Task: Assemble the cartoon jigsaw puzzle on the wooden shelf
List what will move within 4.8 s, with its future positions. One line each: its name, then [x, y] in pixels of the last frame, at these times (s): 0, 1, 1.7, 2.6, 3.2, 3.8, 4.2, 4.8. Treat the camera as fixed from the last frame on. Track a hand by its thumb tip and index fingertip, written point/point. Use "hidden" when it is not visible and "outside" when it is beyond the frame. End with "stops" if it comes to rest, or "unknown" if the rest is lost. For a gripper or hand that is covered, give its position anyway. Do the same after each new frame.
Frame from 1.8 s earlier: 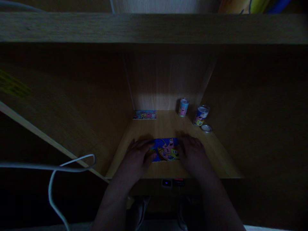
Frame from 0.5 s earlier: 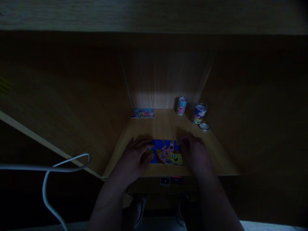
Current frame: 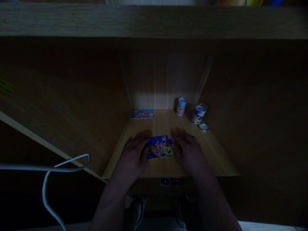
left hand: [147, 148]/[152, 141] [168, 163]/[173, 152] [168, 163]/[172, 153] [167, 162]/[174, 151] [167, 162]/[174, 150] [167, 162]/[174, 151] [167, 162]/[172, 152] [166, 160]/[171, 152]
right hand: [174, 144]/[174, 139] [175, 146]/[174, 146] [186, 142]/[182, 141] [177, 145]/[172, 145] [173, 147]/[172, 147] [173, 147]/[172, 147] [177, 142]/[175, 144] [185, 147]/[176, 141]

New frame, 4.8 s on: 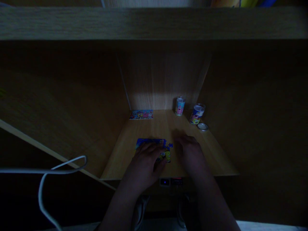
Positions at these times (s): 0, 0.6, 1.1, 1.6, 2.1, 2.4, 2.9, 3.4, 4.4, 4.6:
right hand: [183, 147]/[174, 141] [183, 146]/[176, 137] [178, 145]/[173, 142] [178, 146]/[172, 138] [172, 147]/[168, 141] [170, 150]/[167, 147] [171, 148]/[168, 147] [172, 149]/[167, 147] [171, 150]/[169, 150] [171, 149]/[170, 149]

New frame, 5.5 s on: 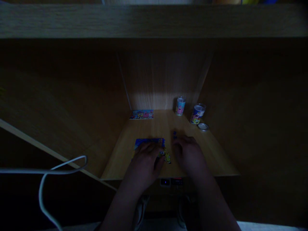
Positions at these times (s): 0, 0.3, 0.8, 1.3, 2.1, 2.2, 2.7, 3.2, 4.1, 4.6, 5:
blue cartoon jigsaw puzzle: [150, 150] [150, 150] [144, 149] [143, 148] [143, 148] [143, 148] [143, 148] [143, 148] [148, 148] [156, 153] [158, 154]
small yellow jigsaw piece: [167, 156] [167, 156] [166, 155] [170, 152] [171, 148] hidden hidden hidden hidden hidden hidden
small yellow jigsaw piece: [168, 161] [168, 161] [169, 158] [169, 155] [171, 157] [171, 158] hidden hidden hidden hidden hidden
left hand: [162, 157]/[166, 151] [162, 157]/[166, 153] [157, 152]/[160, 149] [166, 161]/[170, 158] [168, 164]/[175, 164] [169, 165]/[175, 165] [167, 163]/[172, 166] [158, 152]/[161, 155] [159, 156]/[162, 157] [163, 157]/[168, 154] [165, 160]/[168, 157]
right hand: [177, 146]/[173, 146] [174, 148]/[170, 147] [166, 157]/[167, 154] [171, 148]/[171, 149] [173, 145]/[171, 146] [172, 147]/[171, 149] [167, 154]/[171, 160] [169, 152]/[171, 152] [180, 143]/[178, 144] [170, 147]/[168, 139] [172, 146]/[170, 143]

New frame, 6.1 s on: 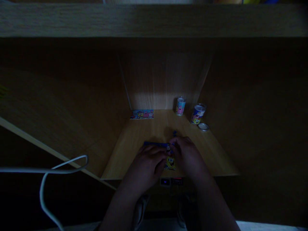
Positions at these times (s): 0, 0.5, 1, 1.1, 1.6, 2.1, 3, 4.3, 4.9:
blue cartoon jigsaw puzzle: [158, 155] [156, 156] [152, 156] [152, 156] [152, 155] [151, 156] stops
left hand: [165, 161]/[172, 157] [164, 161]/[169, 160] [160, 161]/[172, 154] [160, 160]/[171, 153] [159, 159]/[169, 154] [157, 159]/[168, 155] [160, 158]/[167, 157] [158, 154]/[162, 152] [159, 156]/[164, 153]
right hand: [173, 145]/[170, 146] [173, 146]/[169, 145] [173, 145]/[171, 145] [172, 146]/[172, 147] [170, 146]/[170, 147] [169, 147]/[170, 147] [170, 148]/[170, 148] [168, 146]/[166, 145] [164, 155]/[165, 153]

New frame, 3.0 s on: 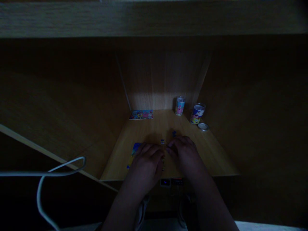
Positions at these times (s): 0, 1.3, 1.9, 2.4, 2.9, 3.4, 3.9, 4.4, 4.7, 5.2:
small yellow and white jigsaw piece: hidden hidden hidden hidden hidden hidden [166, 156] [164, 150] [161, 148] [158, 143]
left hand: [159, 159]/[167, 158] [157, 154]/[161, 152] [158, 157]/[163, 154] [158, 157]/[164, 154] [158, 158]/[161, 157] [158, 159]/[160, 158] [157, 157]/[161, 154] [163, 154]/[164, 155] [160, 152]/[160, 156] [156, 148]/[160, 152]
right hand: [169, 149]/[169, 148] [168, 146]/[166, 146] [163, 156]/[164, 153] [174, 148]/[169, 149] [163, 154]/[164, 152] [164, 155]/[164, 157] [168, 147]/[168, 150] [168, 148]/[169, 149] [171, 144]/[171, 146] [179, 141]/[177, 138]

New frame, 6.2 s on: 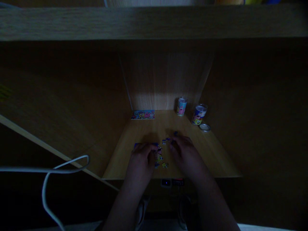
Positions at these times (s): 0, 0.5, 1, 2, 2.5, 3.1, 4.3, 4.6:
blue cartoon jigsaw puzzle: [146, 155] [147, 156] [147, 156] [152, 158] [152, 158] [152, 158] [152, 158] [153, 161]
left hand: [152, 151]/[159, 152] [151, 151]/[158, 151] [153, 153]/[159, 155] [161, 134]/[162, 135] [165, 135]/[166, 136] [167, 137]/[169, 139] [155, 133]/[161, 133] [160, 140]/[164, 140]
right hand: [171, 145]/[168, 139] [162, 159]/[157, 155] [167, 147]/[166, 150] [184, 141]/[180, 137] [181, 143]/[177, 140] [180, 146]/[173, 144] [176, 146]/[170, 139] [174, 146]/[169, 141]

